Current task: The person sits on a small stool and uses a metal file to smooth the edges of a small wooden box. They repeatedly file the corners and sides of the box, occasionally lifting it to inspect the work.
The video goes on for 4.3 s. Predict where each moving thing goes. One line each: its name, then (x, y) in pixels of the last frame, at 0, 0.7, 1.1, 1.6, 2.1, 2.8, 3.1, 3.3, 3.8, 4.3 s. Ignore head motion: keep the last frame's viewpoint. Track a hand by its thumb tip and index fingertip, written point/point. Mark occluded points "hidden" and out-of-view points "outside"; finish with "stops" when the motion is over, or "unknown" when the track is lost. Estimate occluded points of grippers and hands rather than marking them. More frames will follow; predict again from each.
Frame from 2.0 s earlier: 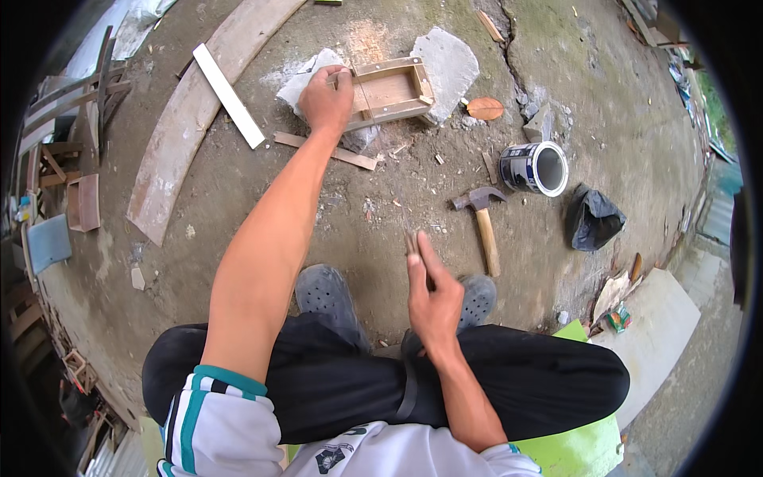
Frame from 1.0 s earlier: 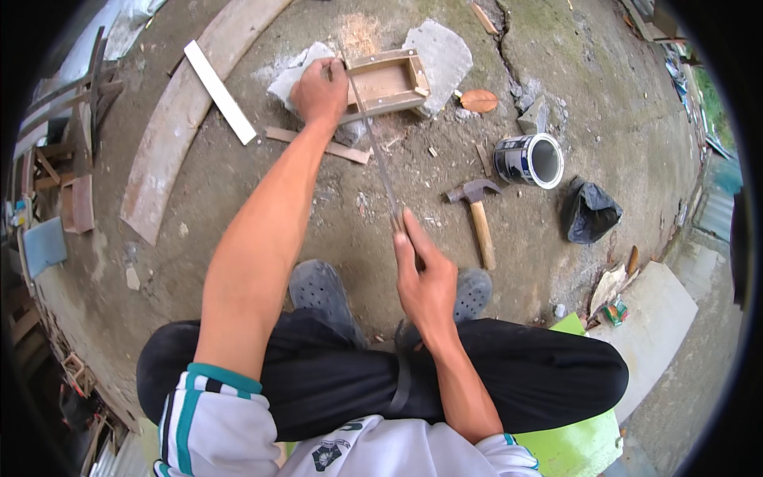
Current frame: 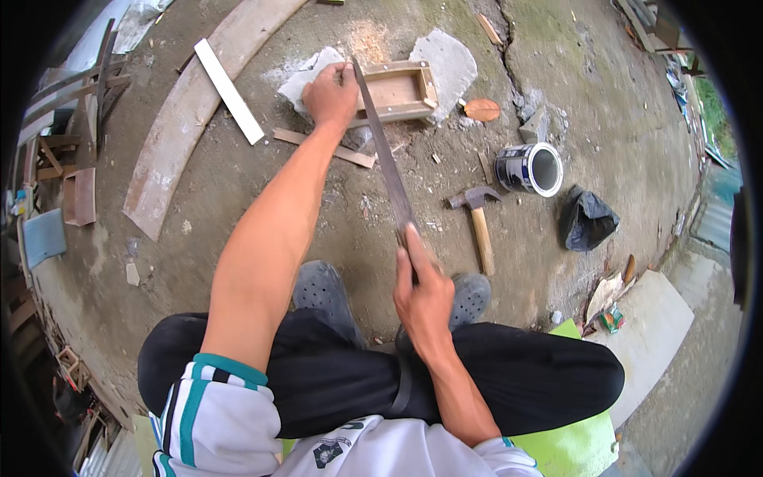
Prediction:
hand saw with wooden handle: (389, 169) (393, 165) (392, 164) (395, 163) (392, 165) (393, 76) (406, 72) (416, 68) (434, 62) (448, 58)
left hand: (350, 66)/(348, 68) (353, 67)/(351, 68) (355, 67)/(351, 69) (353, 65)/(347, 66) (358, 63)/(352, 64) (344, 66)/(345, 69) (369, 73)/(359, 72) (358, 91)/(332, 73) (365, 133)/(338, 66) (370, 140)/(367, 125)
right hand: (403, 252)/(410, 226) (419, 226)/(418, 207) (414, 236)/(419, 214) (404, 242)/(416, 213) (400, 233)/(414, 211) (426, 118)/(428, 104) (451, 31)/(453, 30) (426, 29)/(425, 29) (427, 49)/(424, 45) (458, 63)/(455, 54)

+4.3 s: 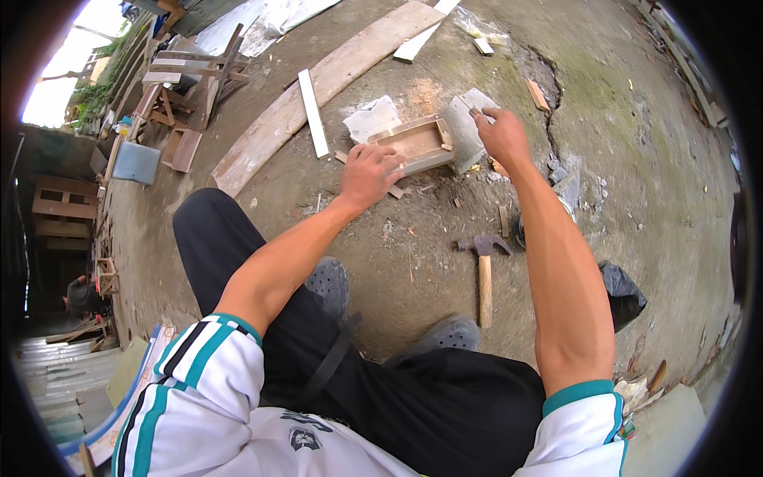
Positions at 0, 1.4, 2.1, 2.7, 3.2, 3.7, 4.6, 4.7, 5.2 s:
small open wooden box: (412, 145) (363, 125) (399, 111) (420, 137) (427, 135) (425, 133) (384, 102) (379, 91) (363, 80)
hand saw with wooden handle: (472, 113) (500, 93) (487, 76) (481, 115) (483, 124) (473, 116) hidden hidden hidden
left hand: (399, 174)/(398, 161) (364, 152)/(364, 127) (356, 90)/(364, 92) (383, 109)/(396, 120) (411, 105)/(388, 92) (404, 109)/(392, 94) (360, 70)/(360, 73) (333, 51)/(335, 55) (328, 72)/(330, 74)
right hand: (477, 117)/(482, 111) (510, 117)/(517, 115) (477, 92)/(499, 95) (449, 130)/(486, 135) (459, 138)/(488, 133) (460, 138)/(482, 129) (423, 95)/(438, 103) (424, 88)/(438, 99) (405, 79)/(424, 83)

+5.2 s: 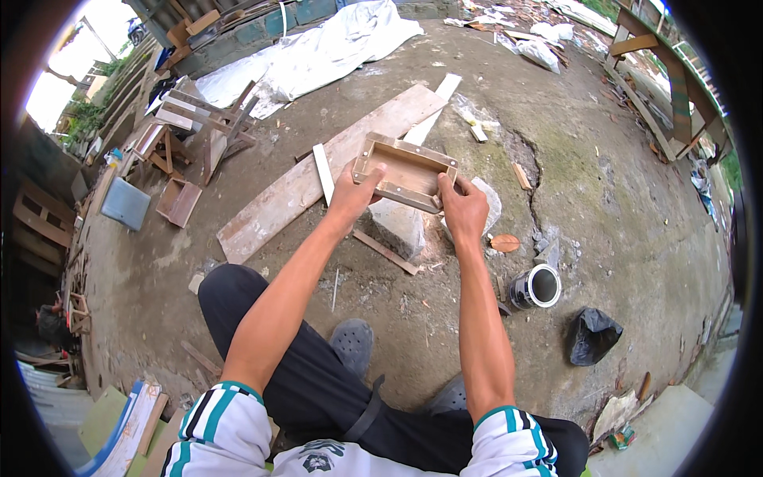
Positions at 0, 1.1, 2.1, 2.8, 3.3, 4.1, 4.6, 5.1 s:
small open wooden box: (405, 173) (432, 166) (457, 188) (452, 185) (472, 194) (470, 215) (476, 193) (478, 185)
hand saw with wooden handle: hidden hidden (509, 215) (510, 227) (515, 185) (521, 219) (525, 175) (524, 166)
left hand: (381, 163)/(371, 161) (394, 179)/(381, 140) (441, 199)/(439, 187) (418, 196)/(430, 176) (447, 204)/(450, 196) (442, 226)/(439, 224) (443, 181)/(441, 167) (451, 196)/(445, 158)
right hand: (443, 177)/(451, 179) (468, 178)/(473, 183) (490, 183)/(496, 203) (502, 192)/(500, 208) (516, 203)/(520, 205) (506, 212)/(518, 205) (521, 200)/(530, 196) (523, 196)/(532, 191)

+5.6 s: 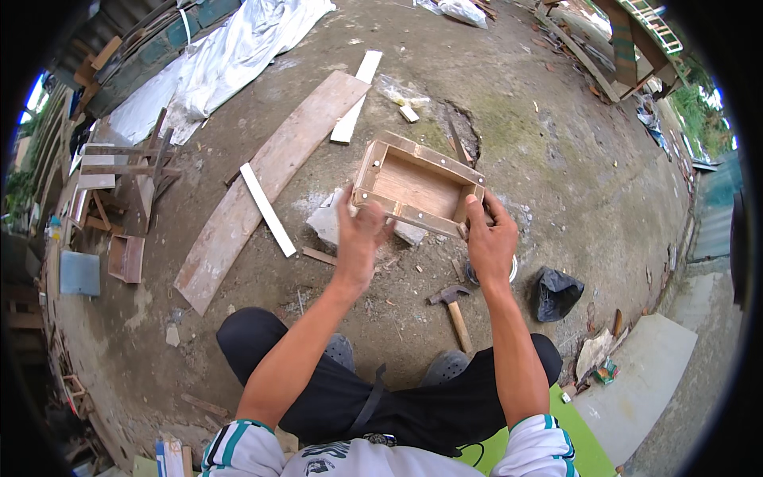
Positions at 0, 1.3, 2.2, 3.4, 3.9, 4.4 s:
small open wooden box: (418, 186) (354, 201) (358, 200) (405, 212) (394, 215) (388, 217)
hand saw with wooden handle: (464, 161) (430, 192) (431, 179) (455, 225) (446, 224) (438, 242)
left hand: (376, 203)/(352, 183) (316, 192)/(340, 168) (307, 185)/(347, 163) (368, 187)/(376, 173) (358, 202)/(376, 186) (345, 202)/(354, 219)
right hand: (468, 199)/(474, 190) (395, 255)/(410, 233) (408, 244)/(415, 227) (425, 220)/(436, 213) (414, 228)/(433, 211) (432, 213)/(424, 215)

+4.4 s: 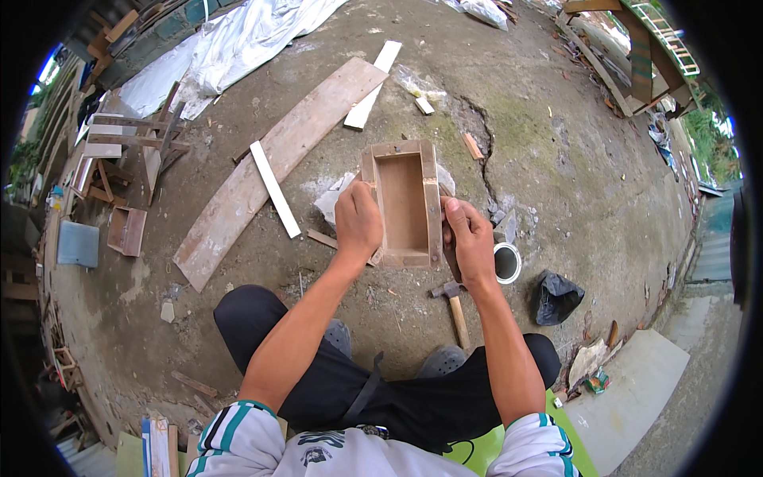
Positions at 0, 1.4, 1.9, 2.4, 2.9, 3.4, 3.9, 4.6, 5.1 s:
small open wooden box: (402, 204) (356, 190) (353, 203) (361, 198) stops
hand saw with wooden handle: (449, 233) (498, 206) (445, 249) (416, 230) (364, 239) (358, 237) (363, 241) (369, 244) (364, 237)
left hand: (360, 185)/(367, 203) (337, 193)/(328, 186) (332, 206)/(314, 198) (344, 210)/(321, 202) (349, 226)/(347, 220) stops
right hand: (446, 203)/(437, 205) (507, 251)/(517, 225) (480, 310)/(477, 289) (437, 278)/(441, 263) (382, 282)/(388, 265) (376, 282)/(379, 261) (385, 284)/(386, 265) (391, 287)/(392, 268) (386, 280)/(388, 262)

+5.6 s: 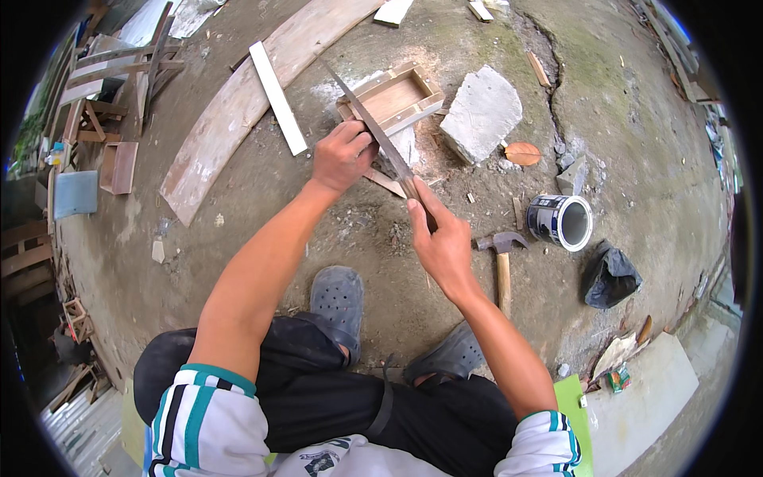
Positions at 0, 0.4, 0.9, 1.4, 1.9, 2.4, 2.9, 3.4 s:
hand saw with wooden handle: (389, 149) (387, 143) (385, 144) (395, 163) (399, 168) (391, 152) (380, 136) (387, 154)
right hand: (416, 211)/(419, 186) (416, 208)/(422, 183) (415, 213)/(420, 188) (420, 229)/(427, 203) (423, 232)/(429, 207) (415, 216)/(421, 192) (405, 199)/(411, 175) (412, 220)/(420, 194)

